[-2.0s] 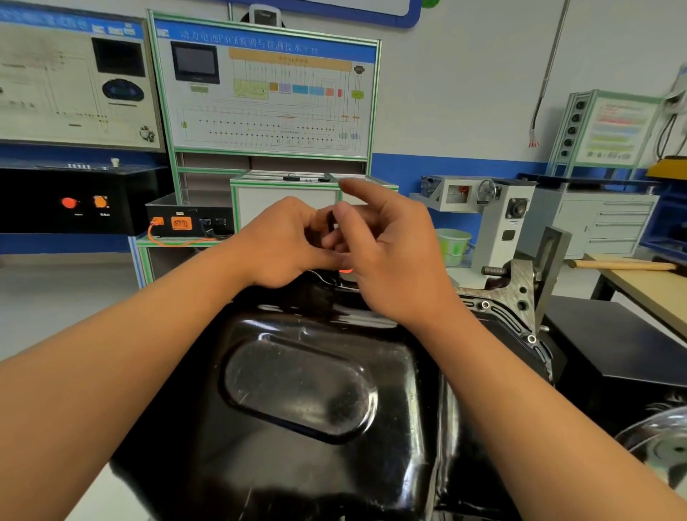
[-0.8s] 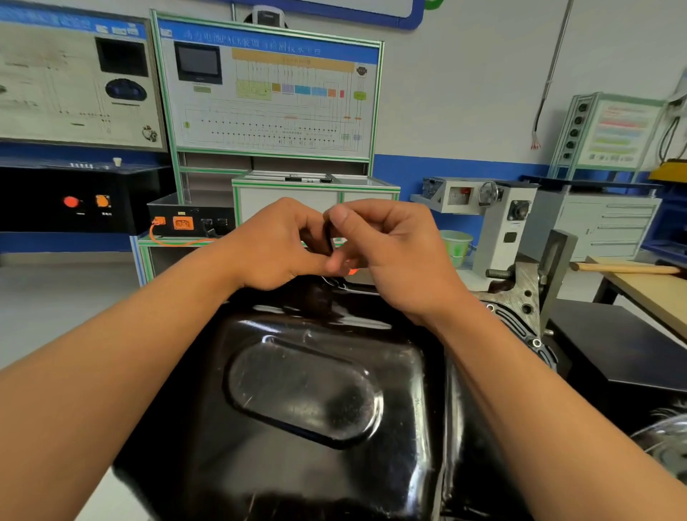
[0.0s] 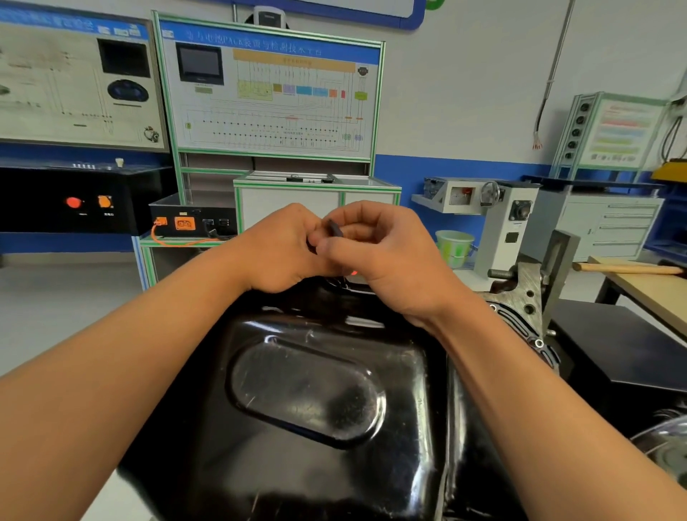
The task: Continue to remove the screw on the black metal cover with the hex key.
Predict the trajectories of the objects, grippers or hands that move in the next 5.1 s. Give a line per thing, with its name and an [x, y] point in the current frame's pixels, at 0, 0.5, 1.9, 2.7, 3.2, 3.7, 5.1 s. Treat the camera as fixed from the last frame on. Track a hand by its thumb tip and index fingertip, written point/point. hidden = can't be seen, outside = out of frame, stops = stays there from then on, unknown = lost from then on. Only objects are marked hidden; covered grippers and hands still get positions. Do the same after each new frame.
black L-shaped hex key: [334, 230] [328, 243] [332, 242] [335, 238] [336, 235] [349, 247] [317, 249]
left hand: [349, 271]/[327, 279] [351, 272]/[333, 279] [352, 267]/[350, 266] [353, 268]/[339, 267] [336, 261]/[338, 268] [354, 275]/[328, 268] [346, 269]/[347, 265]
right hand: [319, 245]/[321, 235] [338, 198]/[328, 243] [331, 231]/[328, 221] [320, 224]/[318, 219] [335, 210]/[323, 210] [340, 194]/[339, 210] [315, 216]/[293, 230]

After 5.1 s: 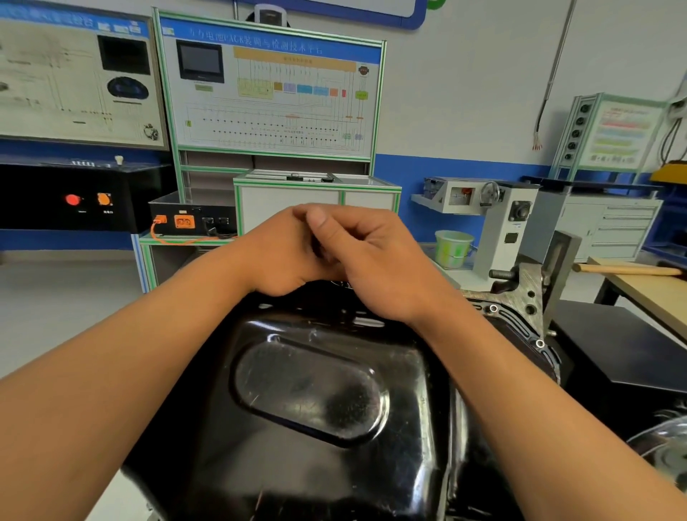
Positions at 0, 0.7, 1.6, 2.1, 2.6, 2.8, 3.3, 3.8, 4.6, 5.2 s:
black L-shaped hex key: [320, 248] hidden [359, 251] [349, 236] [353, 243] [346, 245] [330, 251] [346, 242] [339, 235] [341, 229]
left hand: [348, 268]/[349, 264] [365, 271]/[337, 275] [366, 275]/[353, 276] [339, 269]/[316, 268] [360, 272]/[349, 278] [360, 276]/[354, 267] [355, 274]/[342, 280] [363, 274]/[348, 273] [358, 265]/[356, 264] [358, 276]/[373, 251]
right hand: [318, 215]/[296, 228] [313, 232]/[321, 227] [340, 195]/[345, 216] [304, 237]/[329, 254] [344, 194]/[333, 199] [322, 209]/[313, 237] [328, 241]/[332, 233] [347, 199]/[342, 198] [334, 211]/[332, 211] [309, 212]/[309, 222]

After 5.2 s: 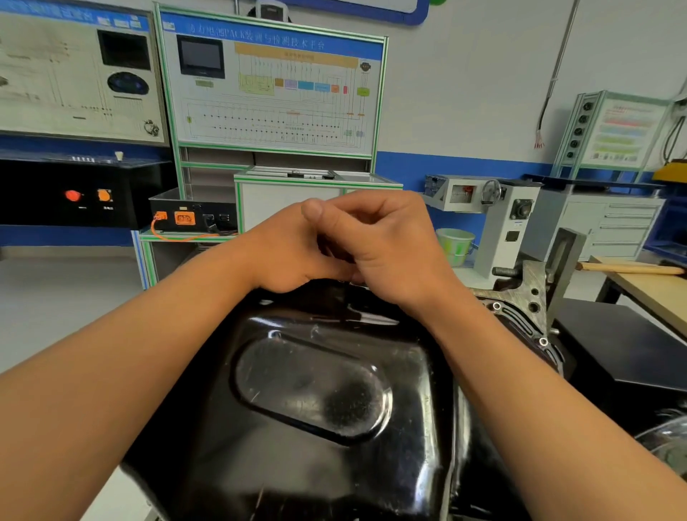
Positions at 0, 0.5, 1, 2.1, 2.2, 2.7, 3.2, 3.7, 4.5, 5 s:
black L-shaped hex key: [343, 225] [345, 219] [345, 236] [355, 224] [352, 225] [341, 229] [354, 261] [352, 259] [365, 253] [373, 261]
left hand: [360, 273]/[376, 248] [360, 263]/[345, 262] [357, 262]/[350, 262] [357, 269]/[348, 278] [355, 268]/[351, 278] [362, 268]/[341, 263] [362, 274]/[360, 271] [368, 274]/[366, 271] [358, 254]/[375, 242] [360, 268]/[374, 269]
right hand: [311, 208]/[311, 218] [322, 230]/[313, 220] [352, 186]/[343, 215] [316, 225]/[342, 233] [320, 224]/[329, 226] [363, 190]/[342, 186] [323, 233]/[339, 225] [338, 242]/[348, 219] [378, 170]/[361, 180] [342, 177]/[357, 220]

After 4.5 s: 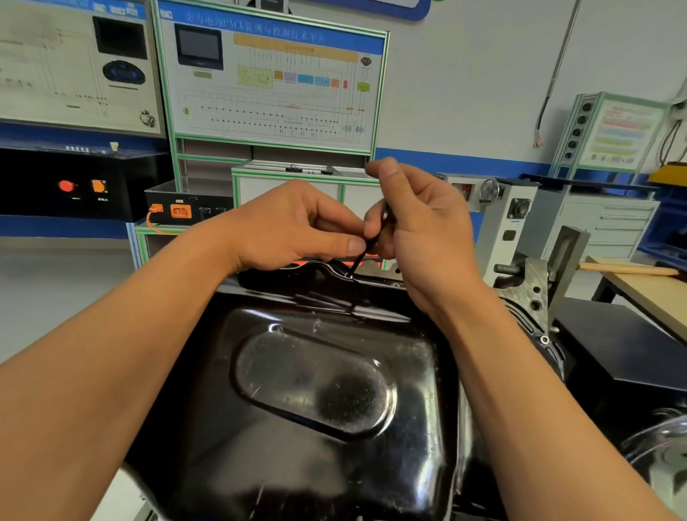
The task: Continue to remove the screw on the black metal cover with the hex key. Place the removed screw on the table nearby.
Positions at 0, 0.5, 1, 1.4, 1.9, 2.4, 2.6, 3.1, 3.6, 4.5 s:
black L-shaped hex key: [368, 247] [376, 255] [411, 254] [420, 255] [442, 273] [458, 269] [465, 267] outside hidden hidden
small silver screw: [350, 276] [361, 280] [369, 284] hidden hidden hidden hidden outside hidden hidden
left hand: [361, 248]/[379, 235] [362, 263]/[376, 264] [337, 259]/[374, 270] [341, 263]/[377, 272] [363, 266]/[388, 277] [373, 273]/[382, 288] [387, 277]/[400, 285] outside unknown
right hand: [383, 162]/[366, 172] [346, 169]/[361, 213] [449, 165]/[437, 195] [472, 164]/[458, 201] [449, 206]/[461, 205] [461, 200]/[474, 196] [469, 195]/[484, 193] outside unknown

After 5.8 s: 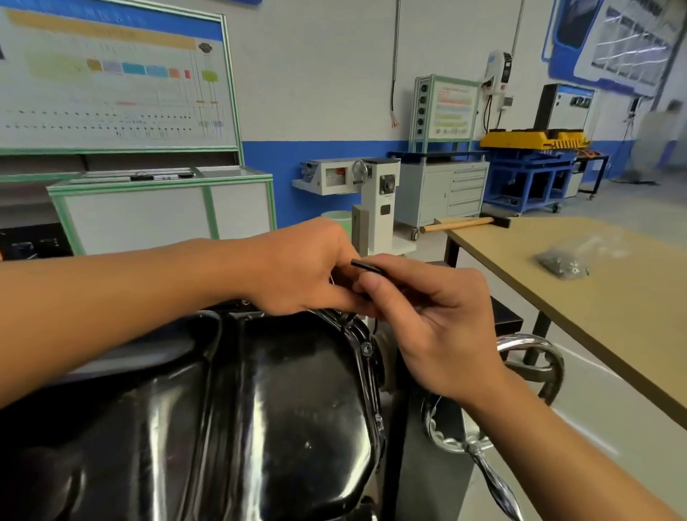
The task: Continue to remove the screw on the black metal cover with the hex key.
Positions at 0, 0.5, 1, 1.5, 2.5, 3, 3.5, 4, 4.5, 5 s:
black L-shaped hex key: [367, 269] [345, 288] [357, 286] [352, 290] [352, 267] [360, 269] [371, 274] [366, 283] [368, 281] [382, 283]
left hand: [378, 303]/[339, 304] [369, 312]/[343, 319] [354, 307]/[344, 313] [353, 315]/[332, 323] [363, 309]/[352, 326] [366, 311]/[366, 320] [376, 312]/[378, 307] [371, 312]/[355, 307] [362, 312]/[354, 310] [375, 308]/[369, 306]
right hand: [370, 275]/[360, 250] [350, 296]/[338, 271] [349, 296]/[331, 266] [355, 270]/[349, 274] [352, 284]/[363, 255] [352, 284]/[351, 268] [357, 286]/[360, 274] [354, 298]/[367, 282] [354, 290]/[366, 293] [362, 288]/[368, 279]

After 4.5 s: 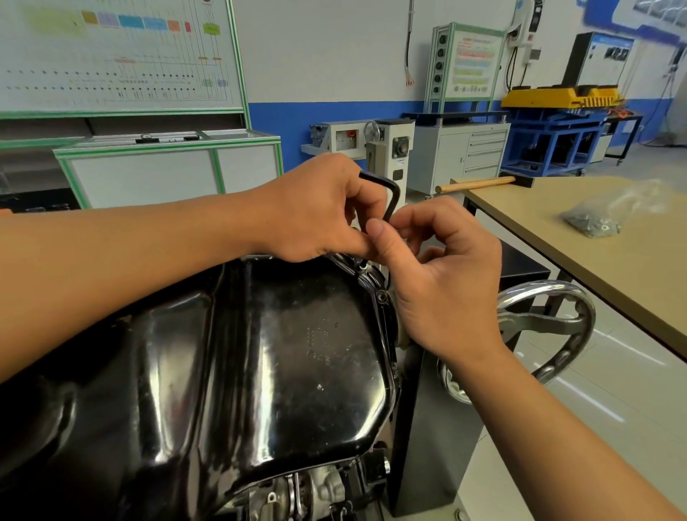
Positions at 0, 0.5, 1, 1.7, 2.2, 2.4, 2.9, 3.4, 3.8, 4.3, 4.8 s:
black L-shaped hex key: [388, 216] [403, 218] [391, 215] [399, 211] [392, 214] [397, 216] [408, 225] [414, 229] [405, 218] [388, 245] [397, 241]
left hand: [380, 252]/[372, 248] [394, 248]/[388, 245] [394, 254]/[390, 252] [402, 249]/[402, 246] [382, 247]/[368, 244] [386, 249]/[378, 246] [398, 258]/[387, 259] [402, 254]/[387, 264] [404, 259]/[416, 263] [387, 275]/[379, 269] [378, 271]/[361, 273]
right hand: [373, 225]/[385, 228] [382, 223]/[388, 212] [373, 225]/[378, 212] [387, 221]/[380, 204] [380, 226]/[392, 227] [379, 225]/[395, 222] [387, 229]/[398, 223] [390, 230]/[389, 221] [399, 227]/[393, 224] [395, 227]/[386, 238] [403, 226]/[392, 232]

